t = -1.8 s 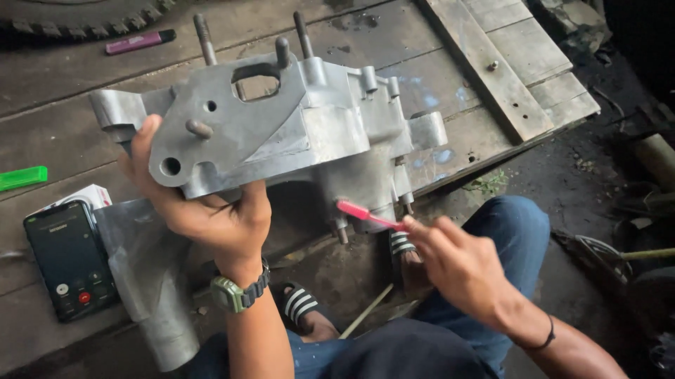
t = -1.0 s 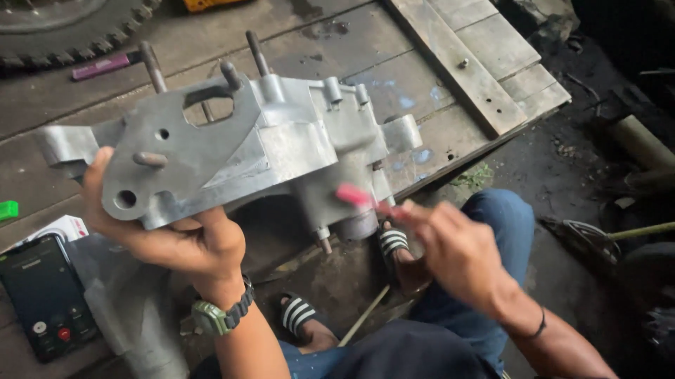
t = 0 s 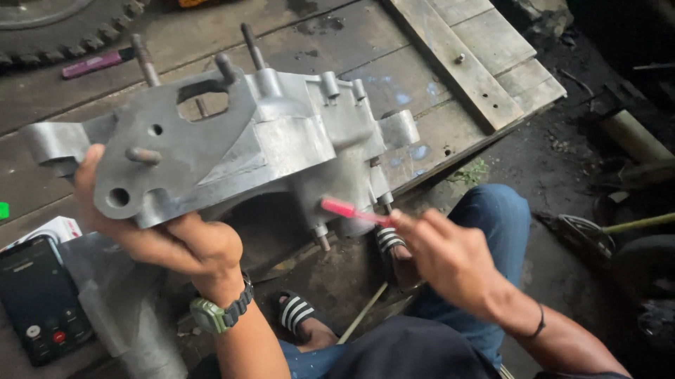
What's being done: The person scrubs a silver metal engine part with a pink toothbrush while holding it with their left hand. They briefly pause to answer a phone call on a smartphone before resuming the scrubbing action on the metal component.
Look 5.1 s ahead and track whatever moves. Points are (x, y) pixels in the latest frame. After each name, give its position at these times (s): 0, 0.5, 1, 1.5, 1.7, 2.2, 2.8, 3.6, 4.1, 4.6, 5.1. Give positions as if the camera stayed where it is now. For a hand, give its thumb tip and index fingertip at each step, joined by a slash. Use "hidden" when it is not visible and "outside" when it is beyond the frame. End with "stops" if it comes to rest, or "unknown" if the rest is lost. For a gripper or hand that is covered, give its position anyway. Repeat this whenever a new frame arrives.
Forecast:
pink toothbrush: (368, 217) (358, 201) (365, 216) (372, 206) (357, 205) (379, 216) (369, 189) (366, 210) (386, 218) (371, 209) (362, 198)
left hand: (165, 202)/(95, 159) (164, 202)/(91, 159) (156, 196)/(95, 155) (159, 208)/(94, 154) (158, 214)/(99, 158) (152, 199)/(93, 158) (147, 197)/(94, 155) (173, 206)/(103, 147) (160, 202)/(105, 149) (155, 196)/(100, 146) (162, 203)/(99, 148)
right hand: (399, 239)/(394, 217) (393, 224)/(385, 207) (408, 239)/(389, 227) (410, 230)/(398, 213) (397, 231)/(386, 216) (417, 243)/(403, 226) (401, 214)/(392, 199) (401, 235)/(388, 217) (422, 244)/(409, 229) (400, 234)/(391, 220) (392, 222)/(384, 209)

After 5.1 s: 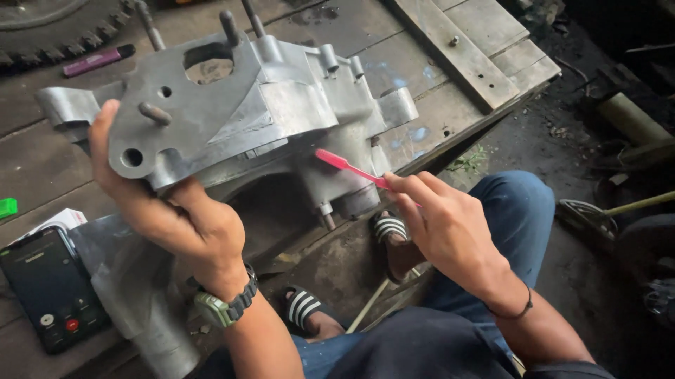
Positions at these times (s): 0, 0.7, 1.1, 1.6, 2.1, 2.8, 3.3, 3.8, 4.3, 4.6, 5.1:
pink toothbrush: (365, 175) (393, 190) (391, 195) (386, 181) (368, 183) (395, 196) (397, 199) (398, 182) (389, 172) (390, 196) (393, 175)
left hand: (171, 175)/(110, 117) (178, 178)/(107, 117) (184, 166)/(107, 121) (183, 164)/(108, 118) (185, 162)/(114, 117) (176, 164)/(109, 117) (176, 168)/(114, 116) (165, 163)/(111, 114) (173, 166)/(114, 116) (174, 176)/(115, 115) (172, 172)/(114, 114)
right hand: (395, 196)/(387, 186) (422, 211)/(410, 196) (422, 216)/(411, 201) (410, 200)/(404, 187) (397, 202)/(388, 193) (427, 214)/(415, 200) (428, 217)/(416, 205) (423, 198)/(414, 186) (410, 188)/(403, 177) (422, 215)/(411, 206) (416, 195)/(409, 184)

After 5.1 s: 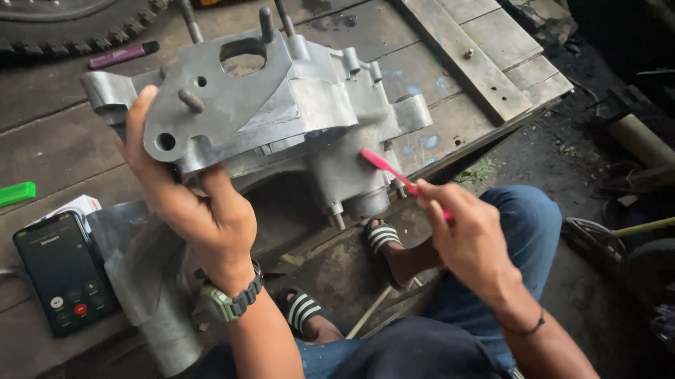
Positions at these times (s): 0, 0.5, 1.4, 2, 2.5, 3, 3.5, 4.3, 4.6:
pink toothbrush: (404, 180) (394, 185) (410, 189) (396, 193) (386, 187) (375, 183) (369, 147) (406, 125) (389, 134)
left hand: (195, 161)/(148, 102) (197, 171)/(149, 103) (194, 159)/(144, 104) (212, 169)/(144, 101) (216, 176)/(157, 109) (211, 177)/(157, 108) (213, 173)/(158, 113) stops
right hand: (426, 200)/(419, 190) (414, 206)/(407, 191) (423, 210)/(420, 201) (420, 212)/(413, 198) (410, 205)/(402, 193) (403, 201)/(396, 193) (408, 133)/(397, 141) (435, 109)/(439, 115) (416, 121)/(417, 126)

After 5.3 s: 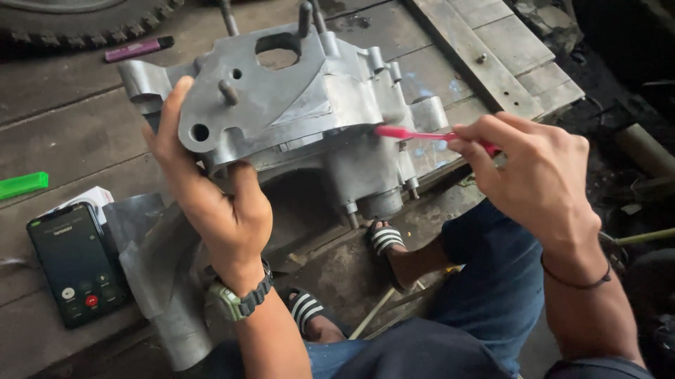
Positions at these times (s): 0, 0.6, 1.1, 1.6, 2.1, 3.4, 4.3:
silver metal engine casing: (302, 132) (296, 130) (295, 131) (298, 132) (312, 133) stops
pink toothbrush: (428, 136) (397, 204) (426, 174) (395, 197) (398, 185) (410, 197) (420, 196)
left hand: (235, 173)/(187, 99) (239, 169)/(185, 96) (237, 171)/(185, 95) (239, 167)/(189, 97) (240, 153)/(191, 100) stops
right hand: (453, 135)/(457, 135) (411, 218)/(411, 213) (443, 189)/(443, 187) (418, 215)/(414, 204) (419, 201)/(415, 195) (428, 212)/(429, 211) (438, 211)/(439, 209)

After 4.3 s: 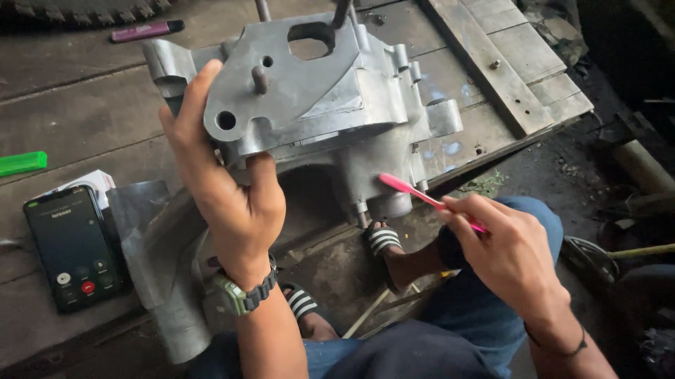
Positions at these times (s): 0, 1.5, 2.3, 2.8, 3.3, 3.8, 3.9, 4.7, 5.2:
silver metal engine casing: (326, 126) (316, 121) (314, 122) (314, 125) (308, 129) stops
pink toothbrush: (428, 200) (408, 169) (428, 166) (419, 188) (423, 190) (415, 197) (411, 202) (414, 201) (412, 207)
left hand: (251, 147)/(211, 89) (261, 160)/(205, 85) (286, 153)/(212, 81) (286, 163)/(208, 84) (217, 256)/(137, 195) (37, 322)/outside (44, 309)/outside (138, 255)/(38, 267) (134, 285)/(40, 288)
right hand: (446, 216)/(447, 214) (428, 184)/(428, 179) (443, 182)/(447, 182) (444, 208)/(444, 207) (444, 209)/(444, 209) (437, 214)/(438, 210) (438, 221)/(433, 216) (436, 217)/(438, 214) (439, 226)/(434, 220)

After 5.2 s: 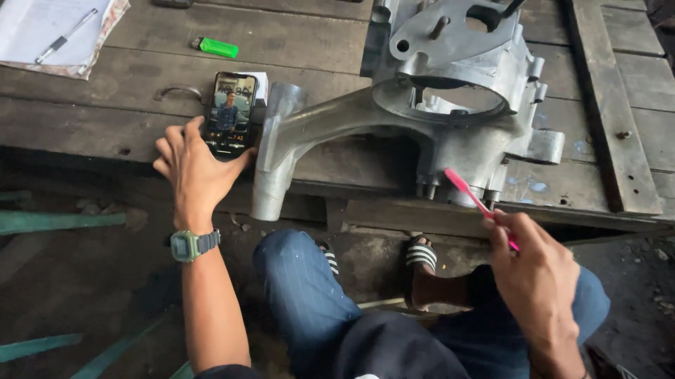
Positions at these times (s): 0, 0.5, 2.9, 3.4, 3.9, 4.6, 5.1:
pink toothbrush: (478, 204) (488, 201) (544, 243) (490, 170) (528, 170) (515, 140) (488, 146)
black smartphone: (231, 113) (233, 103) outside outside outside stops
left hand: (251, 154)/(204, 124) (257, 121)/(205, 98) outside outside (533, 11)/(492, 7) (504, 10)/outside (444, 22)/outside
right hand: (494, 230)/(491, 225) (502, 223)/(502, 222) (552, 261)/(546, 257) (516, 191)/(507, 182) (543, 174)/(558, 180) (522, 141)/(539, 144) (491, 149)/(526, 145)

